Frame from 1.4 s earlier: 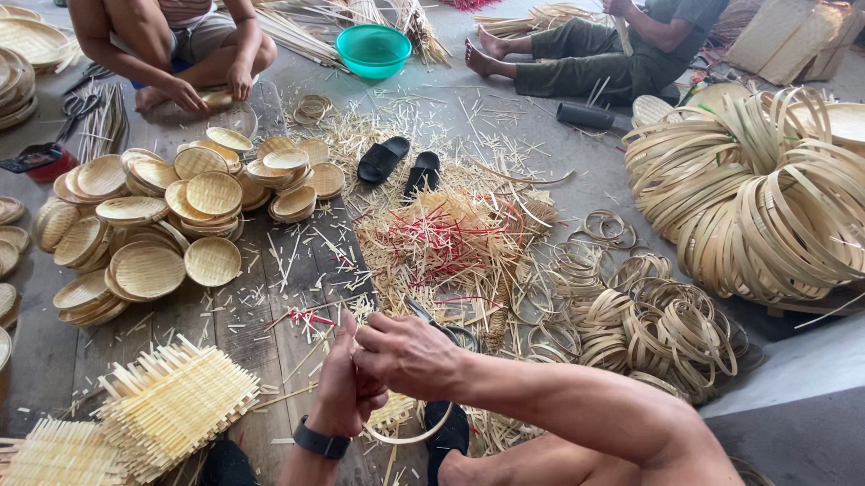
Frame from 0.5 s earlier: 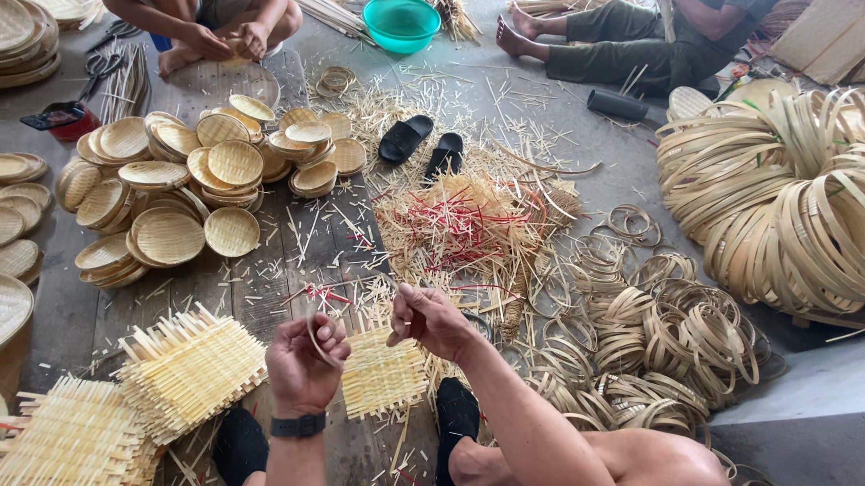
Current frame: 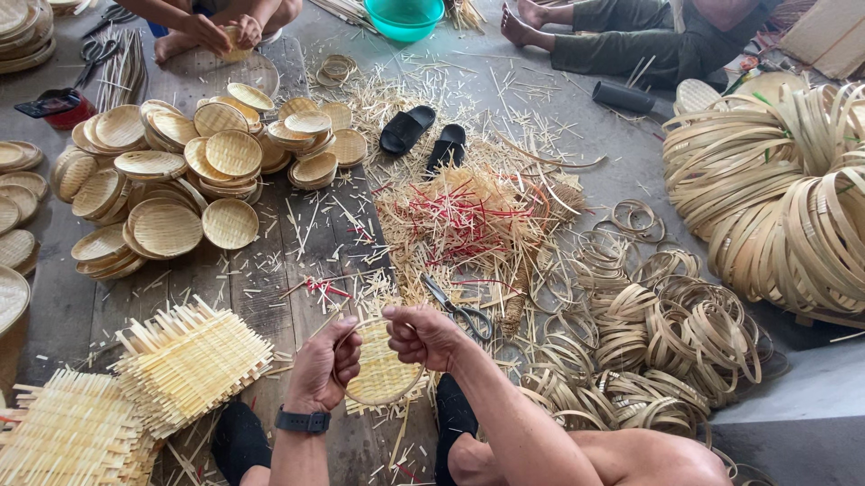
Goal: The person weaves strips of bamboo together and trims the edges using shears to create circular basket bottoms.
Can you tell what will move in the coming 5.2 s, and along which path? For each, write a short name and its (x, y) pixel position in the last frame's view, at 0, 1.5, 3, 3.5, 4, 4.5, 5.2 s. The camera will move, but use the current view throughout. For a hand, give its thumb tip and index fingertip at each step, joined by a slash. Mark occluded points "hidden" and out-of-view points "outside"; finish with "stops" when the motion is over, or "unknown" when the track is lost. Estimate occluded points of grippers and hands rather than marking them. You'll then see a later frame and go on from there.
thin bamboo ring: (378, 359) (376, 362) (374, 376) (378, 388) (378, 392) (391, 382) (388, 392)
left hand: (348, 321)/(349, 339) (342, 335)/(344, 358) (346, 379)/(339, 378) (350, 391)/(343, 386) (347, 385)/(341, 389) (378, 355)/(376, 346) (381, 357)/(375, 361)
right hand: (387, 308)/(415, 330) (382, 312)/(408, 330) (403, 359)/(403, 355) (408, 373)/(409, 368) (405, 375)/(408, 370) (383, 402)/(385, 424) (408, 363)/(412, 368)

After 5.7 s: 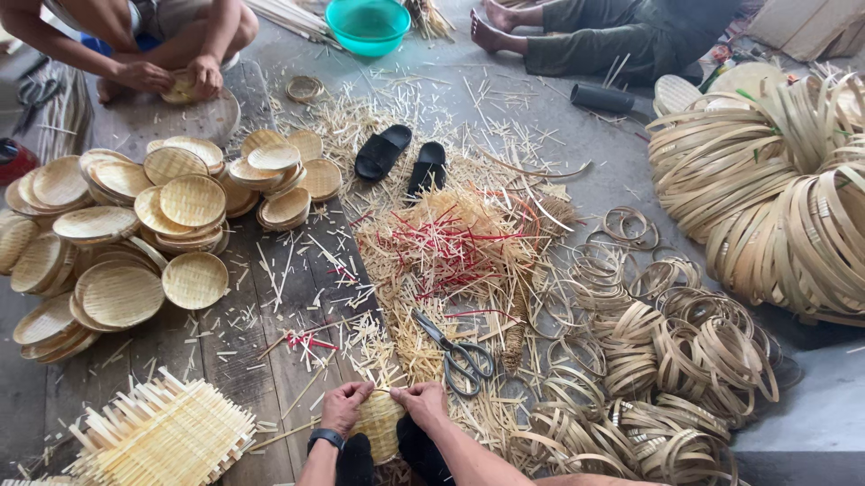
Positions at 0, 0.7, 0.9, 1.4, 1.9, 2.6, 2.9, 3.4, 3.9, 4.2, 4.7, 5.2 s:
large metal shears: (454, 352) (454, 352) (454, 352) (454, 352) (411, 345) (396, 363) (398, 370) (396, 363) (397, 363) (393, 366) (394, 361) (392, 358)
thin bamboo ring: (378, 421) (367, 424) (369, 421) (346, 414) (340, 397) (349, 401) stops
woven bamboo mat: (378, 420) (367, 424) (369, 421) (344, 410) (337, 396) (349, 399) (349, 405) stops
round wooden mold with block handle: hidden hidden hidden (346, 414) (341, 396) (350, 401) (350, 405) stops
left hand: (372, 384)/(371, 385) (344, 398)/(340, 407) (357, 401)/(347, 390) (353, 444)/(356, 438) (358, 414)/(340, 387) (347, 424)/(349, 388) (351, 422)/(352, 390) (358, 421)/(350, 392) (365, 416)/(351, 393) (361, 418)/(344, 394) (353, 428)/(348, 398) (367, 421)/(359, 391)
right hand: (392, 392)/(402, 401) (388, 396)/(393, 401) (388, 382)/(407, 391) (458, 380)/(463, 380) (440, 393)/(447, 370) (422, 403)/(437, 379) (435, 391)/(441, 383) (432, 388)/(438, 376) (422, 401)/(438, 378) (426, 396)/(436, 384) (423, 393)/(437, 379) (415, 393)/(430, 373)

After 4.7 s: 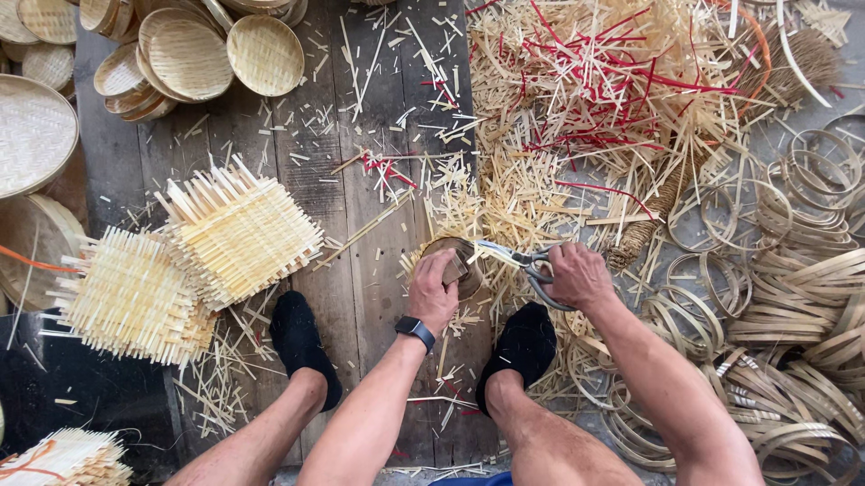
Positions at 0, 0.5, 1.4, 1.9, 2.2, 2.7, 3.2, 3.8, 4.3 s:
large metal shears: (523, 262) (522, 257) (521, 253) (519, 254) (532, 248) (549, 225) stops
thin bamboo ring: (450, 267) (452, 264) (450, 261) (452, 263) (450, 265) (459, 288) (449, 294) (443, 288) (445, 280)
woven bamboo mat: (450, 266) (451, 262) (450, 261) (452, 263) (450, 265) (459, 288) (449, 294) (443, 288) (445, 280)
round wooden mold with block handle: (451, 267) (452, 265) (450, 263) (452, 266) (448, 267) (461, 289) (453, 282) (451, 271) (460, 263)
left hand: (451, 281)/(452, 252) (467, 283)/(467, 252) (468, 280)/(465, 251) (448, 285)/(457, 252) (444, 284)/(458, 252) (437, 266)/(437, 260) (434, 257)/(431, 261) (429, 263)/(432, 267) (443, 269)/(437, 262)
right hand: (537, 270)/(560, 258) (527, 265)/(554, 248) (529, 274)/(557, 249) (528, 272)/(554, 250) (545, 262)/(563, 265) (482, 270)/(484, 262) (469, 268)/(475, 272) unknown

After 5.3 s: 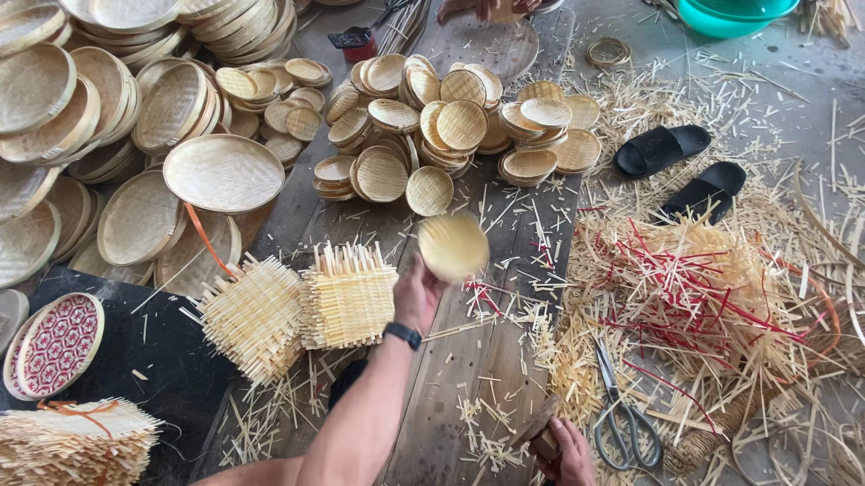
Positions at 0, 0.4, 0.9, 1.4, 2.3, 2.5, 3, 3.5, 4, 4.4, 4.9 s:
thin bamboo ring: (453, 247) (401, 109) stops
woven bamboo mat: (453, 247) (401, 109) stops
round wooden mold with block handle: (538, 425) (509, 404) (506, 395) (506, 396) hidden hidden hidden hidden hidden hidden hidden
woven bamboo mat: (353, 300) (353, 300) (362, 294) (372, 282) (500, 373) (508, 375) (511, 380) stops
thin bamboo ring: hidden hidden hidden hidden hidden hidden hidden hidden (745, 465) (621, 379) outside
left hand: (432, 268)/(447, 275) (495, 383)/(498, 395) (375, 320)/(379, 299) (385, 306)/(381, 301) (490, 432)/(501, 418) (485, 389)/(477, 366) (477, 380)/(472, 368) (448, 369)/(426, 350) (502, 379)/(499, 364) (591, 415)/(604, 399) (523, 371)/(527, 413)
right hand: (555, 419)/(543, 417) (555, 403)/(525, 411) (526, 407)/(517, 415) (529, 410)/(522, 418) (540, 397)/(538, 397) (538, 402)/(543, 403) (590, 405)/(596, 402) outside (716, 468)/(722, 463) (601, 442)/(616, 412) (535, 429)/(531, 412)

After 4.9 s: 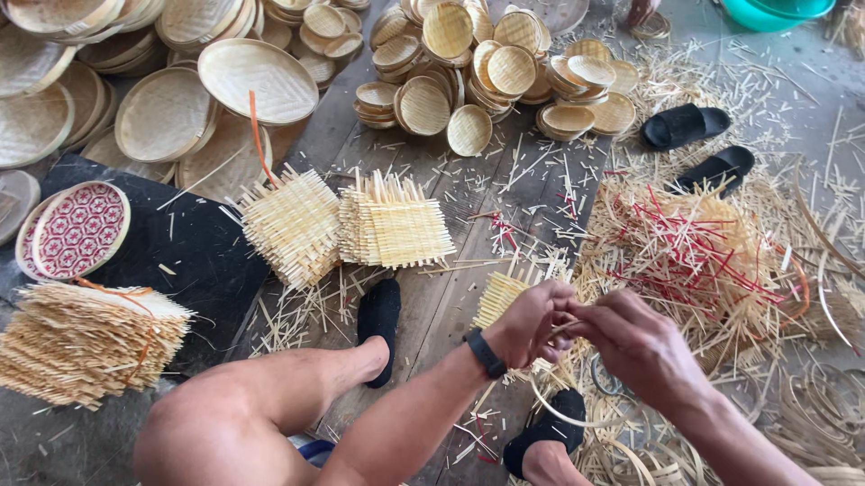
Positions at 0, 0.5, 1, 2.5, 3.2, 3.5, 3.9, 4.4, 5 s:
woven bamboo mat: (508, 302) (508, 302) (508, 302) (508, 302) (508, 302) (508, 302) (508, 302) (508, 302) (541, 332)
thin bamboo ring: (574, 378) (568, 376) (563, 296) (529, 306) (523, 304) (520, 313) (525, 327) (519, 328) (532, 340)
left hand: (568, 284)/(570, 319) (553, 267)/(546, 318) (538, 249)/(539, 265) (505, 288)/(501, 286) (497, 291)/(493, 285) (491, 304)/(488, 295) (507, 304)/(497, 303) (498, 303)/(491, 304) (543, 312)/(545, 308)
right hand: (581, 331)/(580, 316) (570, 318)/(569, 314) (616, 281)/(596, 294) (560, 316)/(562, 318) (555, 314)/(557, 314) (554, 320)/(555, 321) (555, 331)/(556, 334) (548, 332)/(551, 334) (512, 355)/(501, 365)

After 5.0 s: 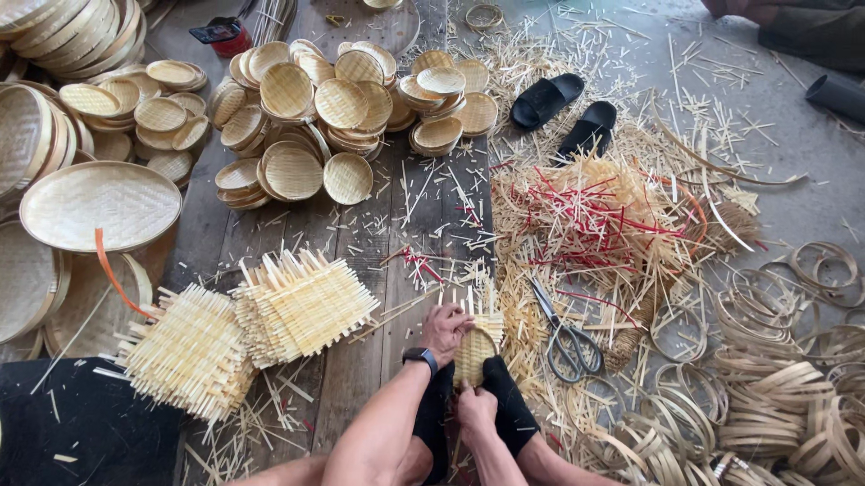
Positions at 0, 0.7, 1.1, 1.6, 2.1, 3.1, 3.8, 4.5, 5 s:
large metal shears: (564, 332) (564, 332) (564, 332) (564, 332) (528, 308) (502, 324) (501, 335) (496, 327) (494, 324)
woven bamboo mat: (473, 348) (461, 344) (460, 346) (449, 327) (451, 317) (461, 309) (452, 315) (456, 315) (459, 311)
thin bamboo ring: (473, 356) (461, 352) (460, 355) (441, 331) (441, 331) (455, 329) stops
left hand: (470, 327)/(470, 321) (461, 316)/(458, 318) (461, 319)/(452, 325) (449, 351)/(457, 343) (450, 353)/(446, 321) (452, 342)/(459, 320) (458, 347)/(450, 314) (451, 349)/(461, 320) (460, 349)/(467, 324)
right hand: (463, 378)/(458, 393) (470, 323)/(470, 324) (473, 324)/(473, 331) (588, 302)/(604, 301) (537, 346)/(549, 331) (516, 348)/(532, 329) (526, 345)/(532, 337) (510, 344)/(526, 331) (514, 343)/(525, 328)

